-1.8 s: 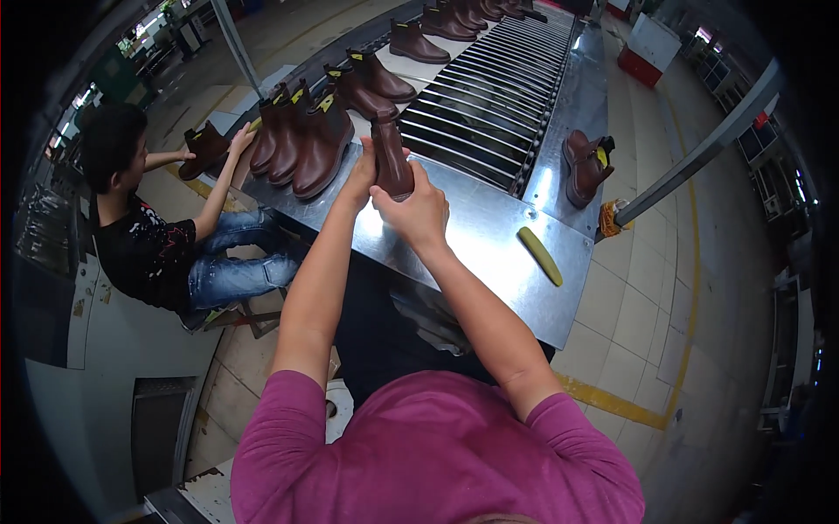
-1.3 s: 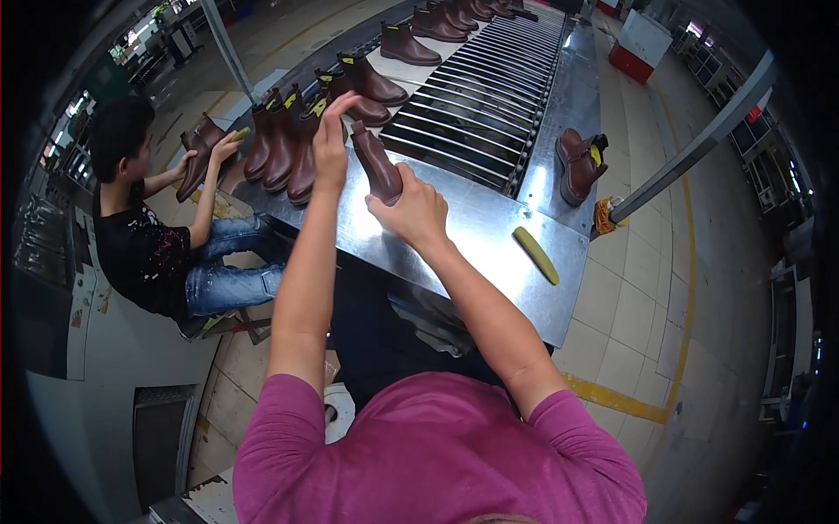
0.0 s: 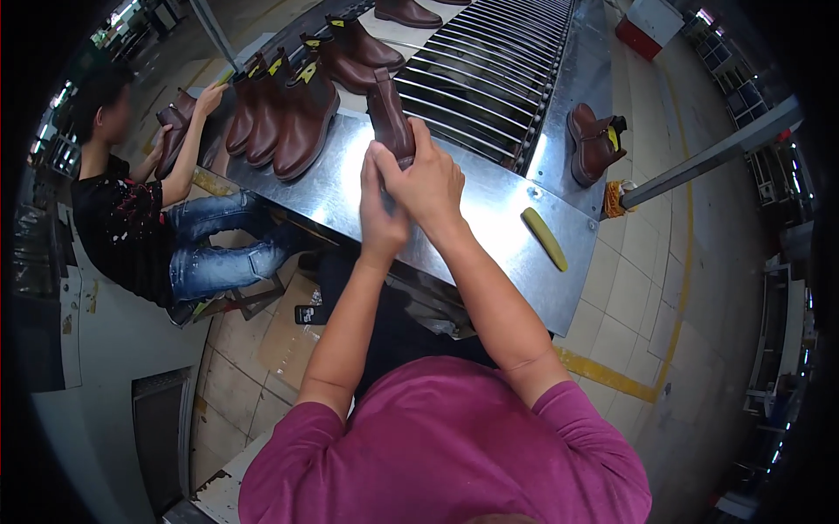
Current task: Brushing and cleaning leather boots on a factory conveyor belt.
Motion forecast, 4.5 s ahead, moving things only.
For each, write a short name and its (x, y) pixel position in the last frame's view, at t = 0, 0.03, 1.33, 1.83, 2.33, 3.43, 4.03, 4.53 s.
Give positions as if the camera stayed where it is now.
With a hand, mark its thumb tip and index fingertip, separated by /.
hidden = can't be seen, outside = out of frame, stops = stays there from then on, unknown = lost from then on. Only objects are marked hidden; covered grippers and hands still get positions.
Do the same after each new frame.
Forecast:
brown leather ankle boot: (391, 121) (388, 122) (383, 183) (380, 173) (381, 167) (400, 162) (422, 198) (418, 194)
left hand: (398, 197)/(374, 151) (389, 192)/(372, 150) (376, 193)/(381, 164) (378, 177)/(379, 156) (335, 135)/(328, 110) (360, 118)/(378, 100) (407, 181)/(405, 141) (373, 171)/(362, 152)
right hand: (381, 152)/(412, 123) (382, 150)/(412, 121) (396, 192)/(400, 166) (395, 182)/(403, 164) (381, 209)/(411, 151) (407, 183)/(417, 153) (437, 229)/(438, 206) (409, 115)/(408, 100)

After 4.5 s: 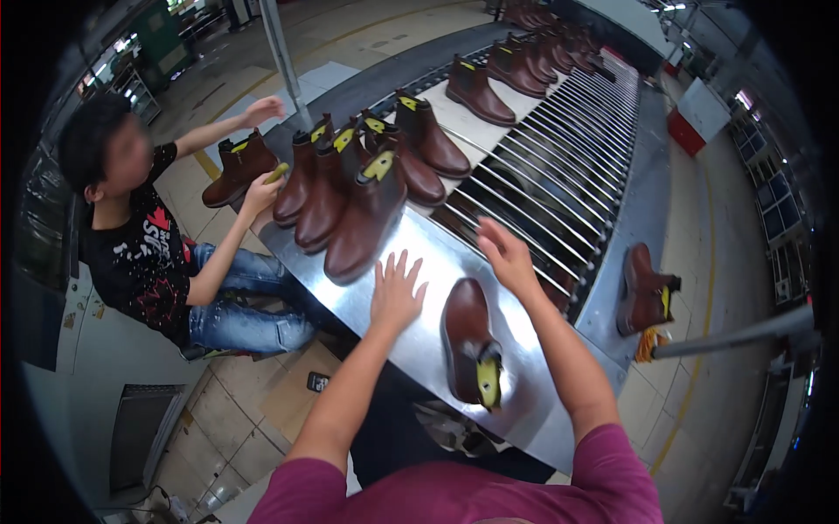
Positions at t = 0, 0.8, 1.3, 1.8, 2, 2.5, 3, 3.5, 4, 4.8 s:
brown leather ankle boot: (469, 343) (469, 343) (469, 343) (469, 343) (469, 343) (469, 343) (469, 348) (485, 278) (488, 299) (477, 293)
brown leather ankle boot: (430, 139) (430, 139) (427, 137) (449, 166) (441, 203) (399, 255) (387, 285) stops
left hand: (425, 285)/(418, 259) (430, 286)/(422, 261) (434, 285)/(427, 262) (425, 279)/(413, 250) (412, 263)/(400, 238) (361, 267)/(373, 253) (452, 374)/(447, 337) (465, 281)/(466, 249) (469, 315)/(468, 274) (438, 208)/(493, 245)
right hand: (479, 241)/(480, 219) (406, 140)/(393, 146) (425, 139)/(450, 116) (428, 163)/(449, 166) (426, 198)/(460, 197) (371, 298)/(398, 276) (488, 374)/(489, 354) (486, 320)/(501, 279) (489, 342)/(507, 301) (459, 336)/(495, 301)

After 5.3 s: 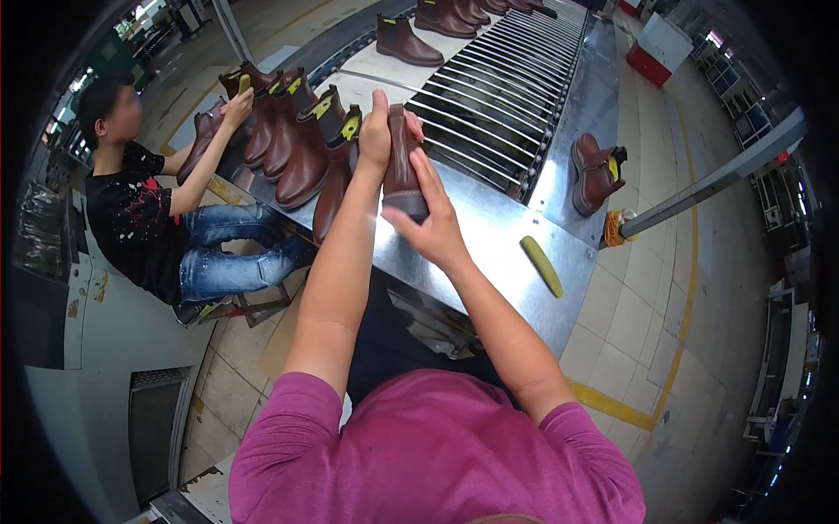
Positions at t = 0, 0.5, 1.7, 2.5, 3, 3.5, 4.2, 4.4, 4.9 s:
brown leather ankle boot: (402, 164) (415, 168) (405, 154) (428, 163) (418, 164) (421, 173) (414, 174) (416, 173) (430, 169)
left hand: (376, 89)/(415, 129) (372, 95)/(417, 134) (383, 128)/(383, 108) (445, 177)/(409, 137) (436, 177)/(399, 140) (395, 133)/(417, 134) (389, 124)/(418, 134) (394, 123)/(421, 134) (407, 123)/(432, 137)
right hand: (387, 211)/(418, 154) (397, 229)/(431, 162) (409, 140)/(406, 139) (407, 113)/(407, 113) (409, 119)/(412, 111) (421, 127)/(417, 126) (416, 126)/(409, 126) (421, 126)/(412, 125) (440, 123)/(428, 121)

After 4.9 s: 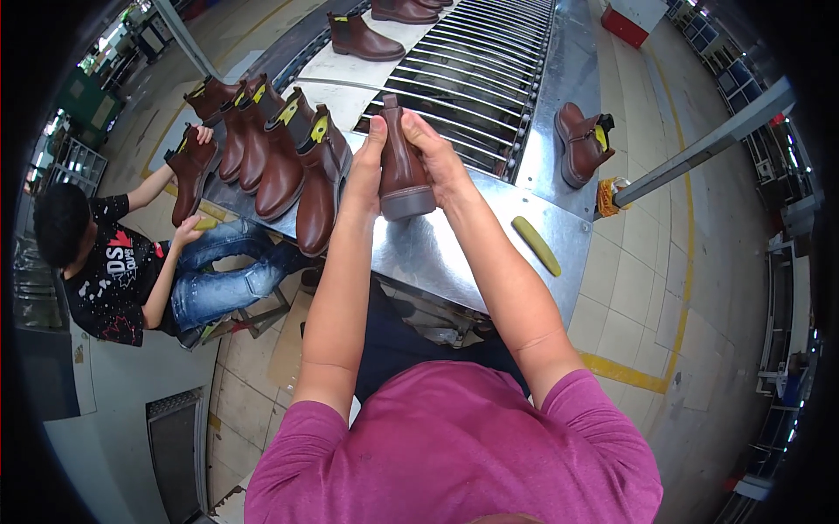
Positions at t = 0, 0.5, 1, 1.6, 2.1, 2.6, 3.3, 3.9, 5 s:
brown leather ankle boot: (402, 164) (405, 167) (446, 243) (441, 265) (428, 283) (383, 291) (387, 306) (381, 275) (466, 239)
yellow-green stick tool: (536, 245) (536, 245) (536, 245) (536, 245) (535, 241) (538, 242) (449, 219) (464, 198) (558, 240)
left hand: (370, 120)/(401, 130) (375, 129)/(400, 133) (406, 223)/(427, 198) (414, 280)/(432, 256) (409, 300)/(404, 286) (378, 312)/(359, 287) (384, 324)/(369, 287) (381, 284)/(367, 264) (457, 205)/(451, 189)
right hand: (405, 115)/(394, 113) (414, 123)/(402, 119) (453, 216)/(437, 197) (523, 248)/(533, 227) (523, 247)/(532, 227) (525, 247)/(541, 232) (439, 198)/(433, 213) (455, 174)/(449, 192) (551, 217)/(546, 215)

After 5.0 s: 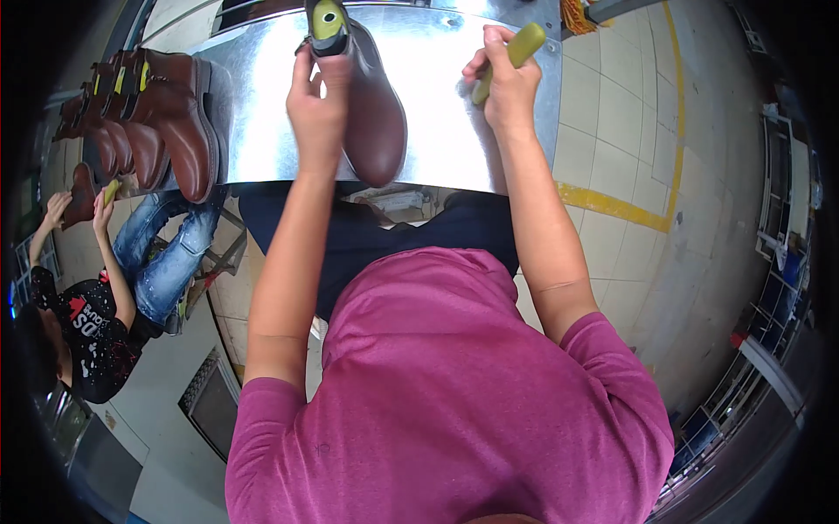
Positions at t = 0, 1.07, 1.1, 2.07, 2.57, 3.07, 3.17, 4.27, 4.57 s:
brown leather ankle boot: (362, 94) (307, 140) (286, 168) hidden hidden hidden hidden hidden hidden
brown leather ankle boot: (181, 121) (181, 121) (181, 121) (181, 121) (181, 121) (202, 121) (219, 138) (278, 195) (281, 205)
yellow-green stick tool: (506, 63) (483, 41) (477, 40) (465, 35) stops
left hand: (325, 57)/(322, 40) (289, 182)/(260, 165) (274, 198)/(246, 186) outside (155, 286)/(137, 292) (201, 111)/(183, 110) (214, 136)/(202, 127) (300, 227)/(255, 193) (301, 231)/(256, 200)
right hand: (488, 34)/(481, 33) (448, 13)/(442, 21) (454, 10)/(449, 17) (453, 17)/(446, 17) (456, 22)/(454, 25) (450, 14)/(449, 19) stops

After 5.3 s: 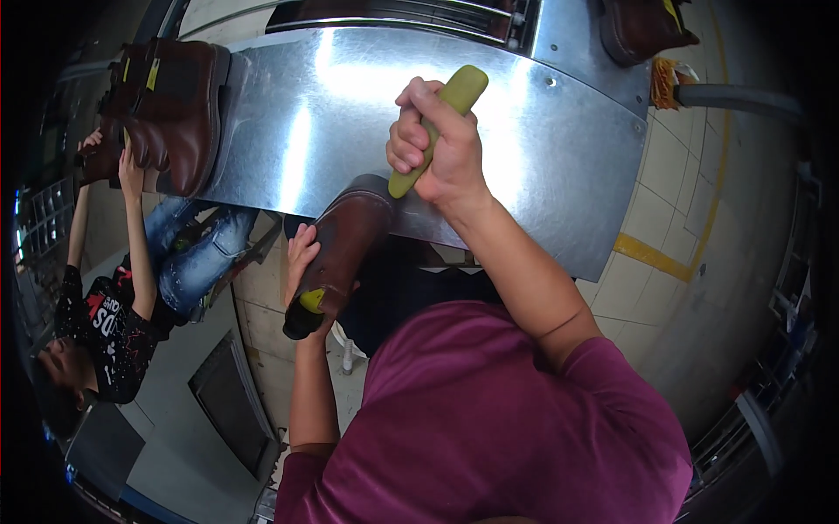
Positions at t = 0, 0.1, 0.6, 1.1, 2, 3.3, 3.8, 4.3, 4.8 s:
brown leather ankle boot: (341, 253) (345, 260) (376, 275) (384, 275) (346, 246) (303, 198) (324, 189) (332, 187) (350, 187)
yellow-green stick tool: (437, 131) (427, 139) (430, 138) (402, 153) (440, 139) (379, 63) (399, 156) (349, 66) (376, 61)
left hand: (358, 278)/(315, 240) (357, 280)/(318, 247) (347, 280)/(330, 254) (338, 276)/(334, 255) (358, 274)/(318, 235) (292, 187)/(276, 176) (288, 183)/(284, 173) (292, 189)/(287, 177) (324, 196)/(316, 182)
right hand: (421, 84)/(407, 106) (415, 89)/(401, 112) (438, 85)/(412, 108) (414, 117)/(388, 141) (425, 93)/(417, 125) (334, 46)/(346, 66) (349, 126)/(356, 140) (309, 27)/(323, 54) (352, 20)/(357, 53)

